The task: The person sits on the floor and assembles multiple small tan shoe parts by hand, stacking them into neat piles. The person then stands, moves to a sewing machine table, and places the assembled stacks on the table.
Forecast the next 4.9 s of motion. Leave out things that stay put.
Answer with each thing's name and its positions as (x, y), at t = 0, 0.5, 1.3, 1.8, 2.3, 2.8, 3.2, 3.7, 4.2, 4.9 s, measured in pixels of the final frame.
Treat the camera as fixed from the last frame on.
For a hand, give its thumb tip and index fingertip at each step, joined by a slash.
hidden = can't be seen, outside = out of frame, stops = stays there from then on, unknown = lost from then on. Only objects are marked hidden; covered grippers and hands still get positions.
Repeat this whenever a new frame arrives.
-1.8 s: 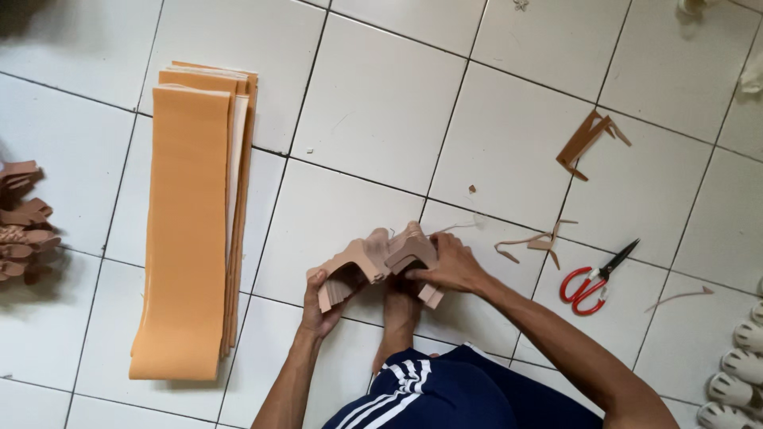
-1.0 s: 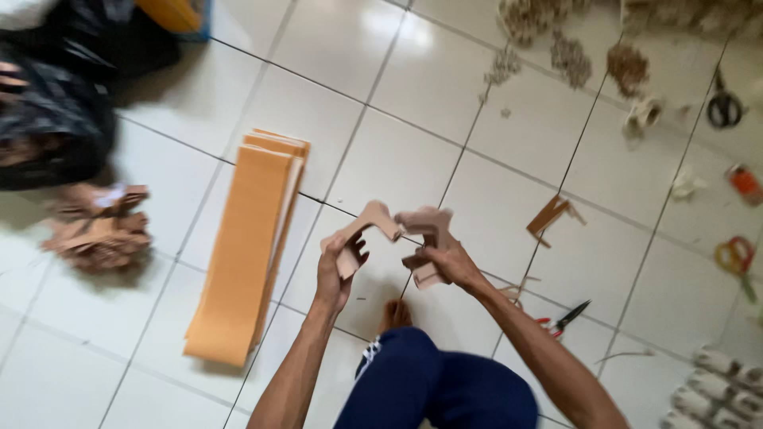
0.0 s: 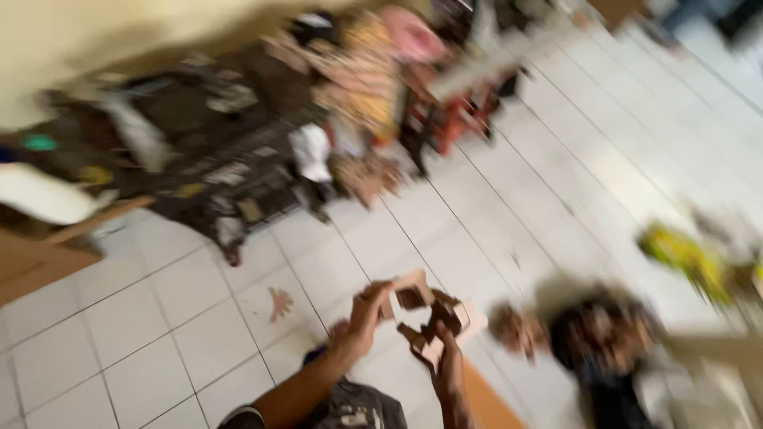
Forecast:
stack of tan U-shaped shoe parts: (404, 290) (305, 187) (301, 139) (275, 161) (224, 158) (104, 170) outside (72, 126) (71, 139) (90, 143)
thick stack of tan U-shaped shoe parts: (446, 327) (354, 188) (333, 97) (302, 133) (266, 163) (187, 210) (61, 229) (57, 171) (65, 175) (77, 163)
left hand: (388, 286)/(393, 286) (285, 197)/(295, 196) (297, 149)/(299, 152) (268, 171)/(269, 178) (209, 159)/(213, 166) (62, 167)/(90, 158) outside (45, 106)/(70, 120) (59, 113)/(84, 132) (80, 131)/(90, 139)
right hand: (441, 320)/(428, 314) (350, 187)/(341, 198) (331, 101)/(328, 115) (298, 135)/(297, 147) (266, 161)/(255, 169) (179, 211)/(184, 205) (35, 235)/(91, 224) (45, 170)/(54, 172) (59, 168)/(62, 175) (82, 152)/(95, 162)

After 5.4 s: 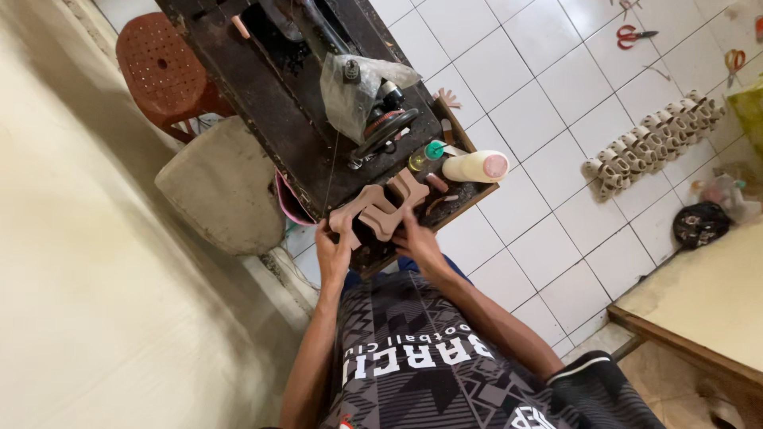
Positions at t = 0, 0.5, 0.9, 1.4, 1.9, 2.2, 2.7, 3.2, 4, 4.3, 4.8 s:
white bottle with pink cap: (476, 167) (476, 167) (499, 168) (554, 141) outside outside outside outside outside outside outside
black eyeglasses: (391, 222) (391, 222) (391, 222) (484, 153) (505, 40) outside outside outside outside outside hidden
left hand: (346, 218)/(329, 216) (406, 250)/(401, 231) (404, 245)/(399, 234) (514, 156)/(503, 146) outside outside outside outside outside outside outside
right hand: (404, 208)/(399, 217) (451, 184)/(501, 151) (485, 187)/(495, 164) (547, 156)/(545, 140) outside outside outside outside outside outside outside

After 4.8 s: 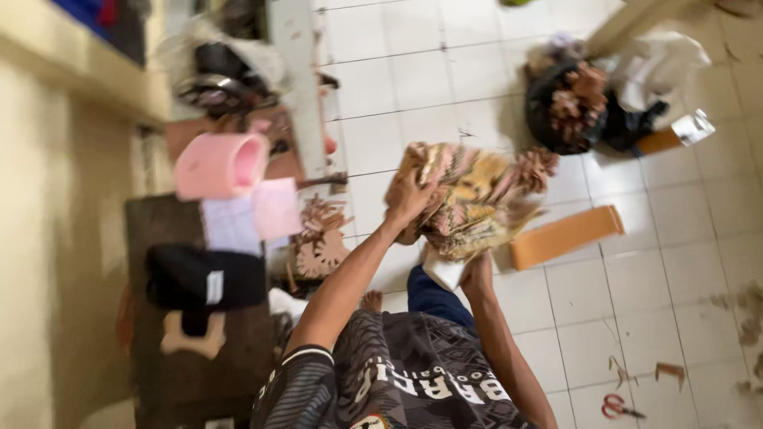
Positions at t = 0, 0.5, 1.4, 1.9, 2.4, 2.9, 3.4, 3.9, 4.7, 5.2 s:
thin stack of tan U-shaped shoe parts: (193, 340) (193, 340) (193, 340) (193, 340) (193, 340) (193, 340) (204, 326) (220, 318) (194, 316) (84, 336)
white bottle with pink cap: (445, 269) (532, 209) (384, 202) (348, 154) (342, 151) hidden hidden hidden hidden hidden
black eyeglasses: hidden hidden (447, 177) (394, 163) (393, 163) (293, 137) (282, 151) stops
yellow and pink patterned cloth: (463, 200) (491, 141) (492, 94) stops
black cap: (205, 279) (205, 279) (205, 279) (205, 279) (205, 279) (205, 279) (219, 280) (215, 255) (210, 279) (116, 275)
left hand: (440, 176)/(423, 158) (547, 80)/(510, 75) (395, 198)/(368, 193) (356, 148)/(336, 140) (357, 152)/(322, 149) (370, 227)/(359, 225) (209, 321)/(174, 341) (207, 322)/(181, 326) (171, 299)/(173, 299) (95, 321)/(84, 315)
right hand: (478, 233)/(464, 224) (550, 180)/(535, 189) (439, 183)/(438, 176) (386, 165)/(390, 146) (384, 160)/(395, 152) (296, 151)/(297, 124) (250, 288)/(238, 242) (226, 257)/(230, 245) (226, 275)/(225, 265) (45, 246)/(39, 246)

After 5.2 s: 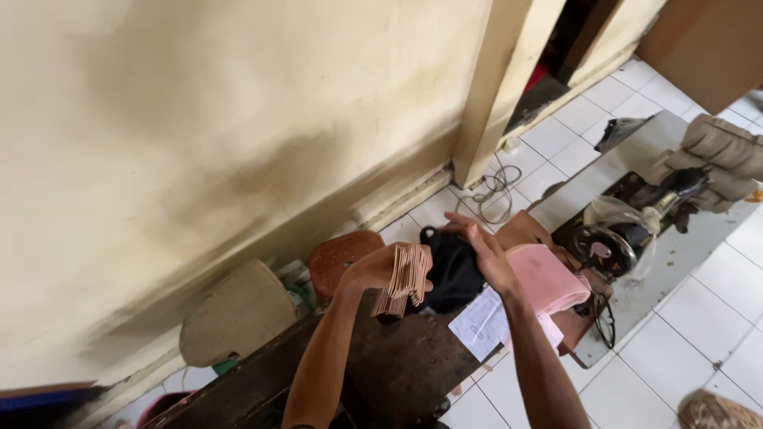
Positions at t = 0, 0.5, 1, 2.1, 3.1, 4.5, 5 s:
thin stack of tan U-shaped shoe parts: (404, 278) (326, 217) (179, 357) outside outside outside outside
black cap: (451, 269) (383, 215) (251, 237) outside outside outside outside
left hand: (432, 287)/(427, 274) (330, 223)/(327, 203) (183, 350)/(144, 337) outside outside outside outside
right hand: (470, 229)/(453, 218) (375, 213)/(365, 184) (189, 251)/(171, 249) (342, 374)/(326, 359) outside outside unknown

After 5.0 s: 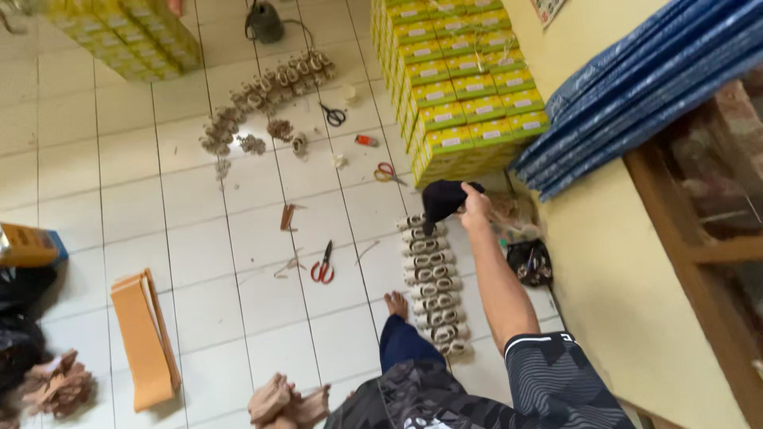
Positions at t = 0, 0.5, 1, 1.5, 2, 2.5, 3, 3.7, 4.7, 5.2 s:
thin stack of tan U-shaped shoe parts: (286, 403) (303, 367) (314, 349) (339, 352) outside outside outside outside outside outside
black cap: (448, 200) (539, 113) (457, 213) stops
left hand: (281, 368)/(276, 361) (304, 347)/(301, 339) (315, 337)/(313, 328) (345, 345)/(330, 329) outside outside outside outside outside outside
right hand: (462, 170)/(463, 172) (529, 131)/(523, 139) (401, 242)/(398, 247) (327, 349)/(316, 326) outside outside outside outside outside outside

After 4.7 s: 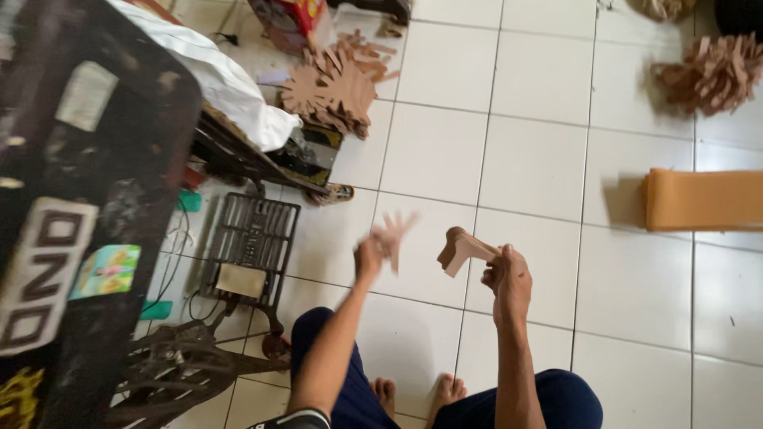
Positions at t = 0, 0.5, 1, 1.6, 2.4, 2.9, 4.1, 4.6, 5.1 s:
thin stack of tan U-shaped shoe parts: (465, 248) (448, 235) (385, 318) outside outside outside hidden hidden hidden
left hand: (406, 231)/(397, 224) (374, 136)/(367, 139) (379, 344)/(376, 276) outside outside outside unknown
right hand: (508, 233)/(494, 236) (487, 199)/(476, 213) unknown

